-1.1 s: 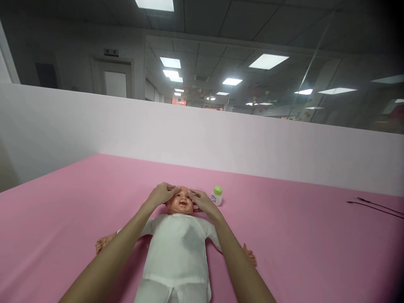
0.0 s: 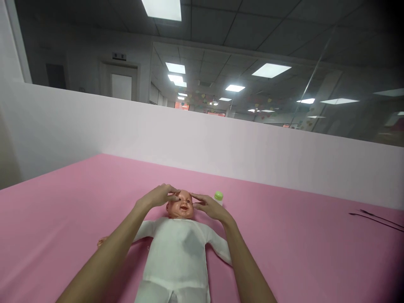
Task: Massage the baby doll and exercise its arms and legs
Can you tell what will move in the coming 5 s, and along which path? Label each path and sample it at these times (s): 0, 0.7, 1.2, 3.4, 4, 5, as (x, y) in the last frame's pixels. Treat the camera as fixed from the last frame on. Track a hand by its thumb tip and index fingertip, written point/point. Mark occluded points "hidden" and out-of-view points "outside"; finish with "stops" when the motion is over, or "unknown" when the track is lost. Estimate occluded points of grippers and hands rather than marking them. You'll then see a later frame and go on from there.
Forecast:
left hand: (181, 200)/(174, 203) (174, 201)/(177, 203) (172, 207)/(179, 201) (171, 249)/(169, 230) (210, 231)/(207, 237) (203, 209)/(218, 209)
right hand: (190, 205)/(186, 194) (192, 201)/(185, 194) (192, 212)/(185, 193) (198, 248)/(194, 231) (221, 226)/(215, 230) (204, 217)/(204, 201)

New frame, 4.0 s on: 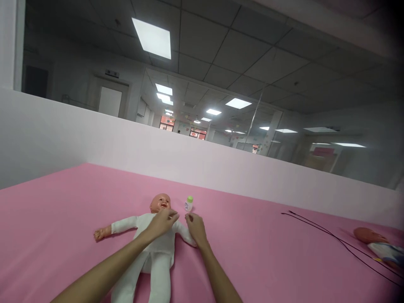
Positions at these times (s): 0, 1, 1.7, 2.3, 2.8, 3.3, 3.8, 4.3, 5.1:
left hand: (178, 215)/(176, 220) (175, 201)/(185, 203) (105, 232)/(104, 233) (144, 227)/(147, 223) (137, 205)/(138, 206) (140, 223)/(154, 218) (141, 211)/(140, 207) (141, 223)/(151, 218) (141, 225)/(149, 220)
right hand: (187, 215)/(183, 220) (175, 206)/(177, 199) (198, 242)/(203, 247) (171, 237)/(170, 232) (189, 213)/(189, 213) (176, 234)/(168, 228) (183, 219)/(187, 217) (177, 233)/(169, 227) (179, 236)/(172, 225)

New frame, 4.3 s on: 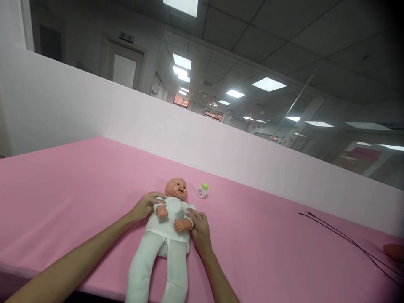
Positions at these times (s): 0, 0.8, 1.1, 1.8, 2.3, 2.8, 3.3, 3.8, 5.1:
left hand: (157, 206)/(167, 203) (157, 208)/(164, 204) (156, 201)/(161, 193) (154, 207)/(166, 203) (151, 192)/(149, 191) (156, 201)/(160, 193) (156, 203)/(161, 194) (159, 203)/(163, 193) (156, 200)/(152, 199)
right hand: (193, 222)/(186, 214) (195, 225)/(189, 213) (196, 219)/(194, 210) (195, 226)/(188, 212) (202, 212)/(198, 218) (197, 219)/(195, 211) (197, 217)/(195, 214) (196, 223)/(192, 209) (193, 221)/(190, 210)

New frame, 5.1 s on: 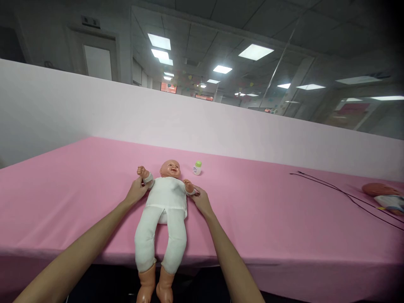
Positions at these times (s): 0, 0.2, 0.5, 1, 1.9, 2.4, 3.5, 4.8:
left hand: (152, 181)/(149, 182) (152, 181)/(149, 181) (152, 181)/(149, 182) (152, 181)/(150, 181) (154, 181)/(150, 183) (151, 180)/(151, 172) (154, 185)/(161, 176) (150, 176)/(147, 173)
right hand: (189, 192)/(185, 184) (188, 192)/(186, 184) (188, 192)/(186, 185) (188, 192)/(186, 184) (188, 193)/(188, 186) (193, 186)/(193, 185) (191, 194)/(187, 185) (193, 183)/(195, 188)

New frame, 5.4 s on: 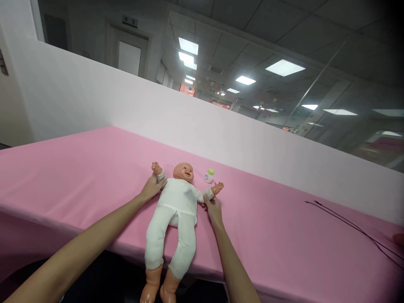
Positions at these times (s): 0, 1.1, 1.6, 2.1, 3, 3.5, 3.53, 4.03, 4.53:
left hand: (166, 178)/(162, 173) (166, 180)/(164, 173) (169, 183)/(171, 172) (168, 186)/(176, 175) (168, 187)/(178, 182) (165, 179)/(167, 168) (165, 179)/(167, 168) (158, 170)/(141, 158) (145, 172)/(146, 166)
right hand: (204, 193)/(204, 198) (204, 195)/(204, 198) (203, 199)/(201, 194) (203, 200)/(199, 194) (203, 203)/(198, 193) (204, 196)/(203, 199) (203, 197)/(202, 197) (209, 193)/(210, 197) (223, 196)/(231, 195)

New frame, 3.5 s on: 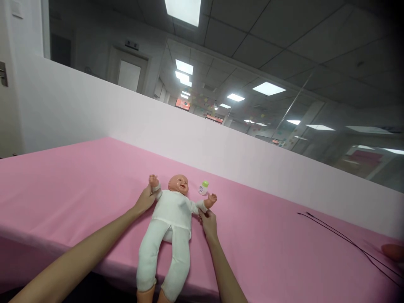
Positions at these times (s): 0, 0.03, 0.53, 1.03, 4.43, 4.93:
left hand: (160, 191)/(162, 180) (160, 191)/(162, 180) (153, 182)/(137, 170) (140, 184)/(141, 178) unknown
right hand: (198, 209)/(197, 211) (197, 210)/(196, 210) (203, 205)/(204, 209) (217, 209)/(225, 208) (215, 211)/(217, 212) (204, 186)/(213, 183)

